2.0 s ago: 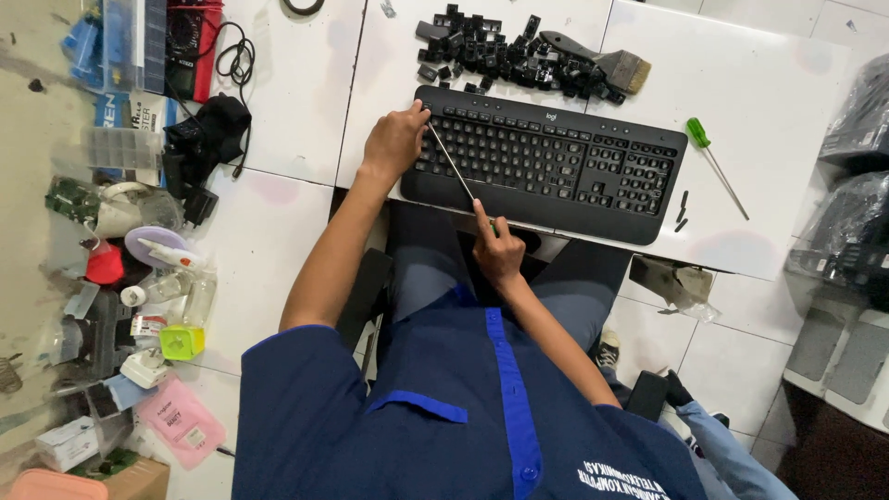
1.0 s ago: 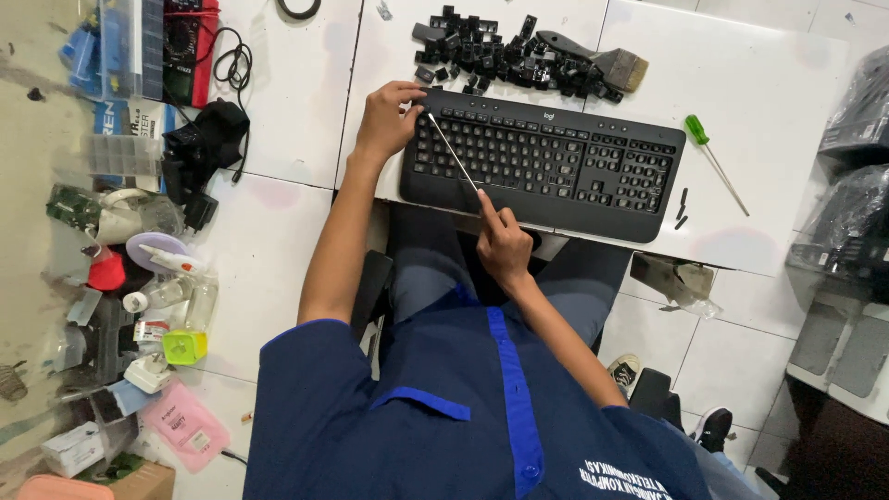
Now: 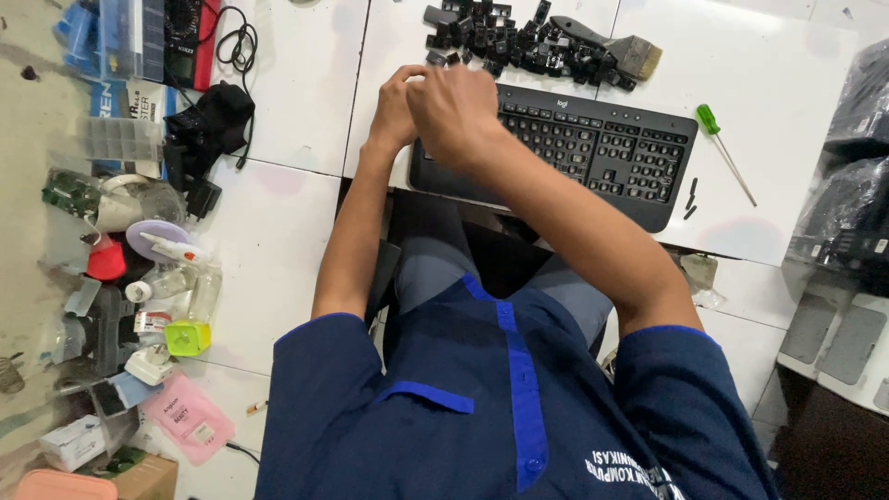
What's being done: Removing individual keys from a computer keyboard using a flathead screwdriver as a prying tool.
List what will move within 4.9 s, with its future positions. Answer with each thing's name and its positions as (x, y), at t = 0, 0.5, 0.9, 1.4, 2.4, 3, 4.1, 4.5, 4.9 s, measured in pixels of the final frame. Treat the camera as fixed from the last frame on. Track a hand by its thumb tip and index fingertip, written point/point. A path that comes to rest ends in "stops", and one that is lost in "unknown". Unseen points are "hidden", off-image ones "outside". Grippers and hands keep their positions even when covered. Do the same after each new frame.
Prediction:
flathead screwdriver: (464, 138) (456, 155) (465, 166) (493, 154) (479, 152) (480, 160) (491, 153) (485, 157) (479, 160)
left hand: (433, 95)/(437, 99) (431, 100)/(441, 91) (450, 91)/(453, 76) (449, 98)/(457, 84) (452, 100)/(461, 93) (458, 101)/(459, 98) (475, 72)/(475, 54) (457, 105)/(470, 92) (465, 106)/(472, 95)
right hand: (438, 115)/(442, 123) (476, 223)/(468, 185) (480, 223)/(481, 194) (510, 208)/(509, 175) (496, 225)/(490, 181) (484, 222)/(488, 191) (501, 215)/(502, 178) (502, 108)/(512, 127) (488, 235)/(486, 187)

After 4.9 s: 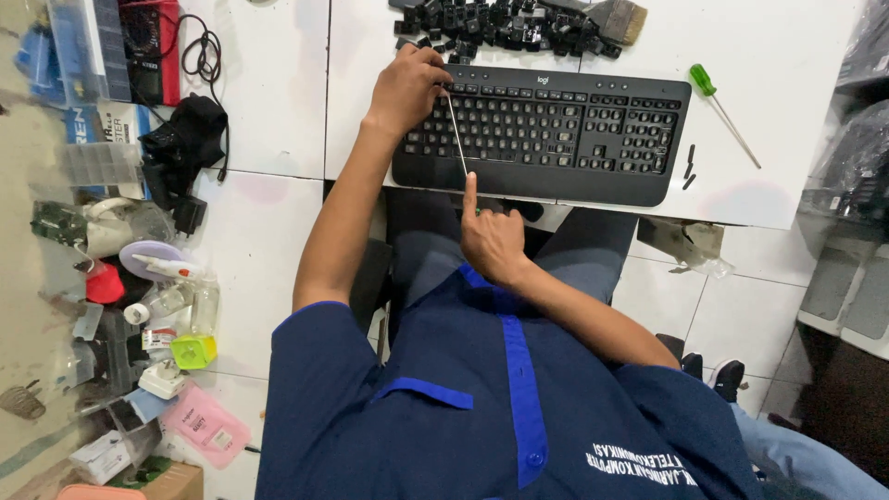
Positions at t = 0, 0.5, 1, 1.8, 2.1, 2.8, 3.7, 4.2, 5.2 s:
flathead screwdriver: (461, 147) (463, 149) (473, 135) (470, 144) (478, 145) (486, 137) (480, 140) (507, 146) (509, 131)
left hand: (443, 91)/(449, 79) (446, 76)/(440, 69) (442, 88)/(455, 72) (456, 88)/(459, 76) (457, 84)/(455, 73) (459, 89)/(467, 79) (469, 86)/(467, 79) (477, 74)/(478, 66) (478, 89)/(487, 79)
right hand: (478, 224)/(470, 175) (468, 212)/(471, 178) (480, 185)/(485, 147) (472, 201)/(474, 171) (479, 203)/(482, 174) (494, 186)/(495, 152) (485, 206)/(487, 168) (511, 212)/(515, 173) (521, 175)/(524, 143)

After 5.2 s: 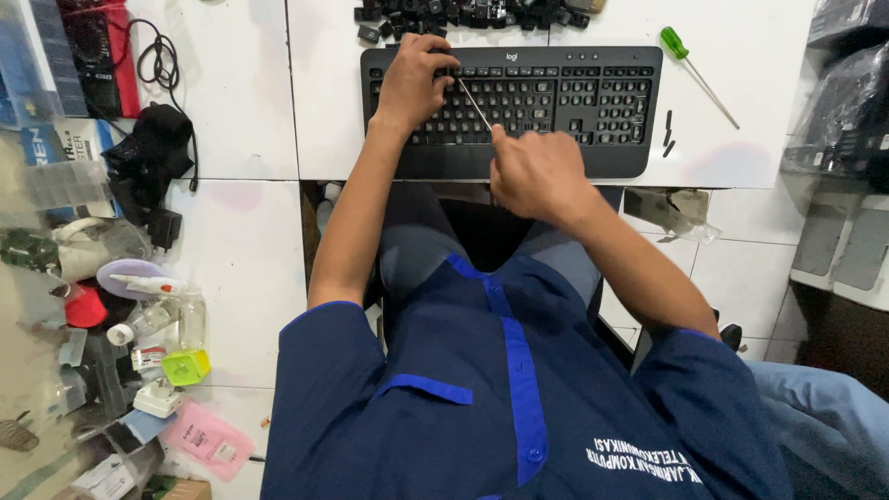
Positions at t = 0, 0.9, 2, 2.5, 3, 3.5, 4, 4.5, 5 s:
flathead screwdriver: (482, 117) (465, 136) (469, 140) (477, 135) (488, 88) (476, 110) (471, 128) (490, 131) (495, 125)
left hand: (449, 77)/(456, 66) (452, 76)/(453, 67) (435, 77)/(443, 81) (435, 79)/(444, 79) (437, 68)/(447, 69) (437, 67)/(447, 65) (456, 71)/(446, 70) (450, 45)/(455, 31) (460, 75)/(466, 63)
right hand: (498, 161)/(498, 128) (477, 203)/(472, 164) (484, 205)/(477, 166) (488, 200)/(485, 162) (511, 99)/(530, 121) (479, 178)/(484, 125) (473, 192)/(474, 156) (499, 196)/(498, 158) (513, 186)/(507, 148)

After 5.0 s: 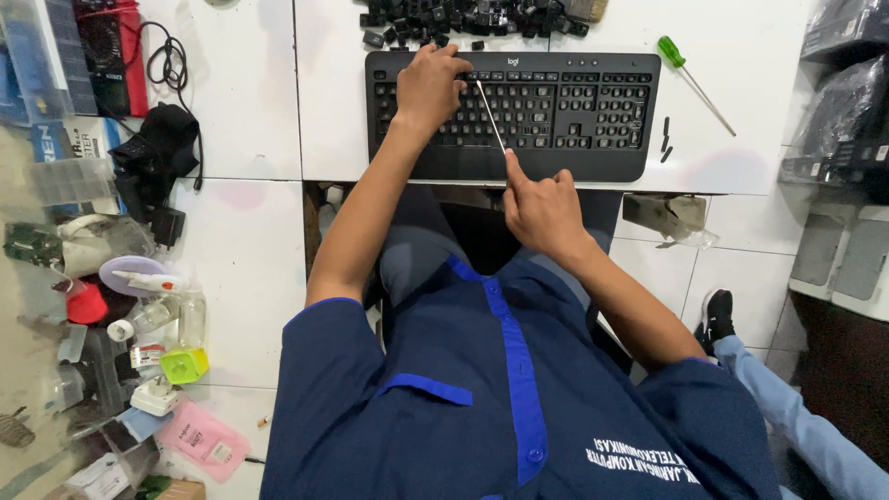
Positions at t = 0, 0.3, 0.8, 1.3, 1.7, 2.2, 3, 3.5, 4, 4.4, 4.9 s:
flathead screwdriver: (496, 129) (501, 116) (487, 122) (487, 136) (501, 134) (496, 77) (490, 138) (484, 139) (494, 134) stops
left hand: (461, 81)/(468, 69) (459, 81)/(468, 68) (467, 75)/(472, 70) (467, 72)/(468, 64) (457, 62)/(459, 45) (463, 75)/(480, 64) (476, 76)/(480, 73) (469, 76)/(474, 78) (468, 73)/(486, 67) (486, 76)/(477, 77) (475, 82)/(476, 74)
right hand: (513, 189)/(508, 152) (523, 156)/(519, 143) (495, 184)/(496, 140) (489, 196)/(493, 165) (514, 199)/(511, 161) (518, 67)/(535, 95) (500, 206)/(494, 165) (485, 201)/(488, 167) (500, 199)/(502, 157) (499, 200)/(501, 160) (498, 203)/(502, 168)

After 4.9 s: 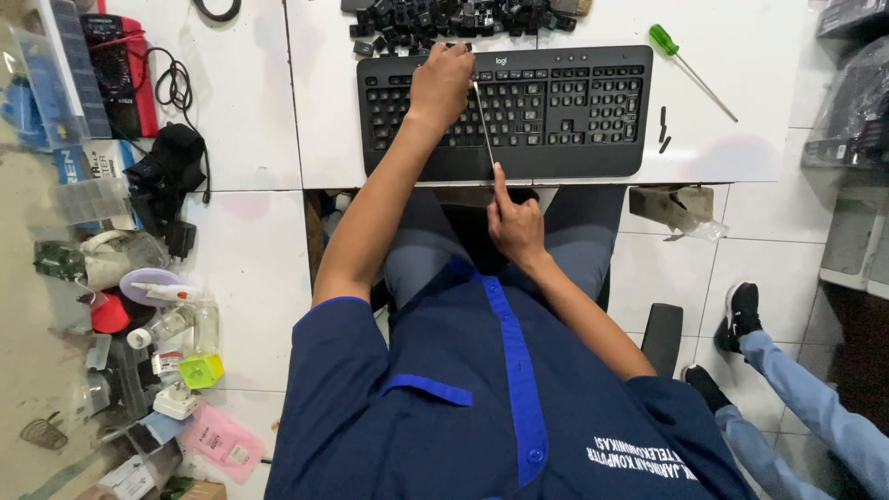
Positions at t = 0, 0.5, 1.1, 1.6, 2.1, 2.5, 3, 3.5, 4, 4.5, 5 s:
flathead screwdriver: (488, 137) (503, 139) (515, 124) (513, 88) (512, 58) (493, 52) (489, 91) (496, 129) (491, 136) (511, 127) (498, 89)
black keycap: (469, 78) (460, 49) hidden hidden hidden hidden hidden hidden hidden hidden hidden
left hand: (465, 82)/(465, 75) (458, 54)/(452, 48) (465, 86)/(474, 70) (461, 85)/(474, 67) (463, 87)/(478, 67) (461, 87)/(479, 66) (458, 89)/(479, 60) (465, 84)/(477, 73) (463, 84)/(471, 78) (466, 82)/(473, 55) (464, 81)/(474, 53)
right hand: (494, 201)/(496, 166) (512, 204)/(510, 167) (540, 173)/(532, 141) (550, 108)/(541, 94) (547, 31)/(558, 45) (507, 35)/(519, 38) (521, 127)/(525, 144) (512, 195)/(505, 155) (500, 193)/(499, 161) (544, 174)/(532, 141) (540, 114)/(519, 94)

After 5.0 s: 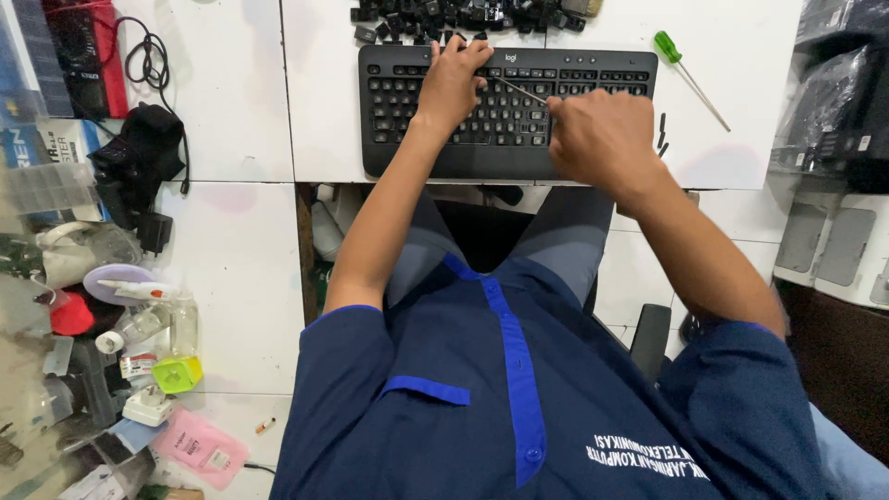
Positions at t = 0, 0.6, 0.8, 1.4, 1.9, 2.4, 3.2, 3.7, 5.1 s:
flathead screwdriver: (528, 93) (507, 100) (501, 102) (504, 111) (507, 118) (498, 128) (513, 132) (516, 136) (522, 121)
black keycap: hidden hidden hidden hidden hidden (492, 73) outside outside hidden
left hand: (479, 79)/(491, 50) (475, 78)/(496, 61) (475, 80)/(493, 55) (473, 75)/(493, 64) (477, 79)/(494, 58) (485, 81)/(491, 72) (486, 82)/(488, 68) (501, 69)/(505, 72) (488, 64)/(486, 70)
right hand: (571, 122)/(547, 99) (512, 78)/(528, 107) (507, 147)/(510, 119) (517, 39)/(525, 43) (515, 181)/(519, 137) (502, 188)/(505, 154) (522, 184)/(513, 146) (525, 184)/(516, 147) (536, 181)/(525, 147)

